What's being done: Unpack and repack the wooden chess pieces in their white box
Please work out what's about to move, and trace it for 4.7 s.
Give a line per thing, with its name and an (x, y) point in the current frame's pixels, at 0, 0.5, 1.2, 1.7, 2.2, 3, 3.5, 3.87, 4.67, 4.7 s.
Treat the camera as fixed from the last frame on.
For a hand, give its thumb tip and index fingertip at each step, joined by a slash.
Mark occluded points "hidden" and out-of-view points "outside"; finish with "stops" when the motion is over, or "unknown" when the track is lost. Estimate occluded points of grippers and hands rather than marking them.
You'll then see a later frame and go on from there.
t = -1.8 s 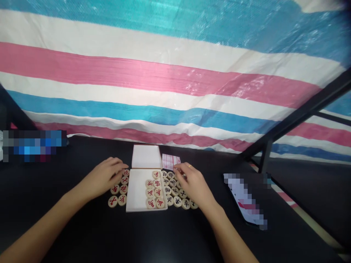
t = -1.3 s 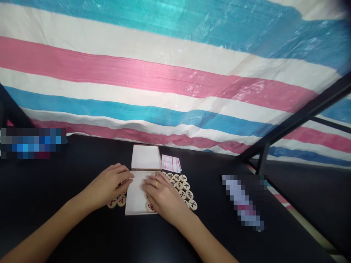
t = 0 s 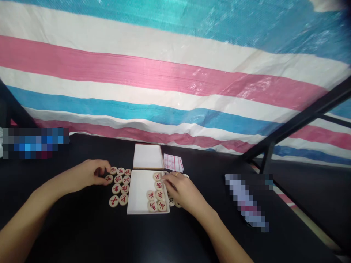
wooden chess piece with red character: (157, 177) (154, 178) (150, 181) (146, 183) (131, 181) (107, 189) stops
wooden chess piece with red character: (159, 186) (159, 186) (159, 186) (159, 182) (156, 183) stops
wooden chess piece with red character: (151, 196) (151, 196) (151, 196) (151, 196) (151, 196) (151, 196) (151, 196) (151, 196) (145, 194) (143, 192)
left hand: (111, 181)/(110, 176) (110, 182)/(116, 170) (131, 179)/(132, 178) (146, 189)/(150, 187) (134, 181)/(138, 177) (107, 195)/(102, 196) (113, 185)/(116, 178) (121, 192)/(129, 179) (140, 194)/(144, 194) (139, 193)/(143, 193)
right hand: (165, 181)/(161, 180) (159, 184)/(153, 178) (173, 182)/(160, 181) (170, 184)/(159, 181) (163, 188)/(155, 185) (167, 185)/(155, 180) (166, 188)/(154, 186) (158, 200)/(154, 193) (158, 192)/(153, 188) (159, 191)/(153, 188)

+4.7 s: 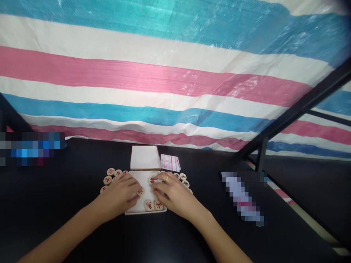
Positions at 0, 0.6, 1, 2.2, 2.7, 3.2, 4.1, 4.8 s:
wooden chess piece with red character: (152, 181) (151, 180) (152, 180) (152, 180) (152, 181) (151, 180) (139, 187) (98, 172)
wooden chess piece with red character: (140, 192) (99, 203) (103, 201) stops
left hand: (136, 193)/(140, 193) (98, 206)/(93, 209) (104, 208)/(116, 183) (97, 204)/(114, 171) (101, 203)/(116, 173) (119, 178)/(120, 168) (144, 187)/(142, 191) (103, 168)/(97, 172)
right hand: (155, 191)/(150, 188) (156, 187)/(152, 186) (156, 187)/(152, 183) (157, 187)/(153, 182) (157, 187)/(153, 186) (156, 192)/(149, 182) (143, 217)/(133, 196) (156, 195)/(154, 198)

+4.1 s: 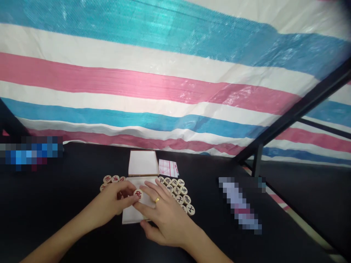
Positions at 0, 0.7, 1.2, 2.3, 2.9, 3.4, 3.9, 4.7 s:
wooden chess piece with red character: (138, 194) (96, 178) (100, 177) stops
wooden chess piece with red character: hidden (153, 195) (153, 194) (91, 191) (96, 187) stops
wooden chess piece with red character: (147, 212) (147, 212) (147, 212) (148, 211) (148, 204) (143, 206) (92, 198) (93, 197)
wooden chess piece with red character: (156, 213) (156, 213) (156, 213) hidden hidden hidden (156, 213) (152, 202)
left hand: (142, 194)/(140, 198) (101, 174)/(95, 178) (102, 170)/(98, 172) (94, 188)/(87, 191) (99, 181)/(93, 189) (145, 207)/(143, 210) (96, 195)/(87, 198) (113, 186)/(108, 193)
right hand: (142, 226)/(131, 204) (155, 202)/(152, 205) (154, 198)/(155, 196) (148, 215)/(148, 213) (147, 213)/(146, 207) (145, 215)/(142, 211) (156, 210)/(152, 215) (154, 206)/(148, 200)

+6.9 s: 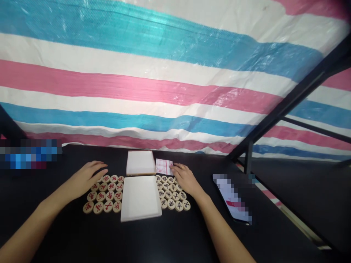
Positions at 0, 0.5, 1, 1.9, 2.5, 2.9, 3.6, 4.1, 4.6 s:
folded white chessboard sheet with red lines: (164, 167) (171, 167) (172, 165) (146, 189) (146, 194) (144, 197) (141, 201) stops
left hand: (107, 170)/(108, 167) (109, 170)/(110, 167) (115, 173)/(116, 169) (131, 193)/(138, 195) (136, 198)/(140, 192) (139, 199)/(140, 187) (136, 191)/(130, 204) (136, 189)/(127, 206) (134, 189)/(124, 207)
right hand: (174, 169)/(170, 168) (176, 167)/(177, 163) (178, 162)/(179, 159) (158, 195)/(147, 184) (145, 196)/(151, 171) (143, 202)/(143, 182) (147, 195)/(142, 186) (143, 204)/(142, 183) (143, 204)/(144, 193)

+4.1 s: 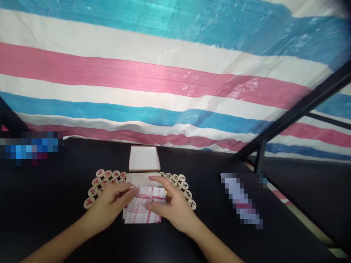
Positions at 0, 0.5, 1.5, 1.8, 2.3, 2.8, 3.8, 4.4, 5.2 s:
folded white chessboard sheet with red lines: (145, 204) (145, 206) (141, 204) (142, 203) (143, 201) (146, 202) (153, 187) (146, 203) (144, 192)
left hand: (139, 187)/(129, 205) (137, 188)/(125, 206) (137, 189)/(138, 196) (137, 188)/(138, 195) (136, 190)/(138, 194) (137, 188)/(136, 193) (137, 194)/(142, 198) (140, 202)/(142, 201) (139, 187)/(130, 200)
right hand: (146, 204)/(146, 181) (146, 204)/(147, 191) (147, 203)/(146, 193) (154, 193)/(148, 193) (149, 198)/(145, 192) (153, 191)/(149, 193) (162, 188)/(162, 169) (148, 203)/(145, 201) (152, 189)/(151, 195)

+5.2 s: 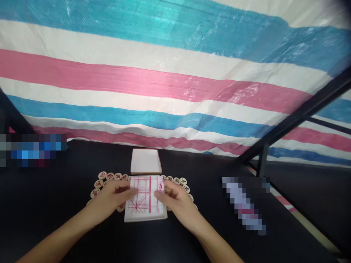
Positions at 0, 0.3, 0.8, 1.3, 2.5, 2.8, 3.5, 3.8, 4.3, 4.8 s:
folded white chessboard sheet with red lines: (146, 194) (148, 188) (149, 183) (147, 193) (147, 194) (145, 199) (146, 198) (146, 198) (146, 198) (144, 203)
wooden chess piece with black character: (183, 181) (183, 181) (183, 181) (183, 181) (183, 181) (183, 181) (183, 181) (186, 181) (186, 171) (153, 184)
left hand: (141, 189)/(133, 202) (141, 189)/(137, 198) (138, 187)/(138, 187) (143, 194)/(140, 173) (139, 198)/(142, 195) (132, 190)/(131, 196) (115, 173)/(115, 170) (116, 176)/(117, 173) (128, 188)/(133, 186) (134, 235)/(124, 236)
right hand: (155, 191)/(153, 197) (158, 187)/(168, 198) (167, 194)/(153, 193) (155, 194)/(153, 178) (157, 217)/(148, 204) (151, 214)/(148, 213) (193, 179)/(179, 176) (188, 177)/(181, 178) (187, 173)/(182, 170) (156, 189)/(153, 190)

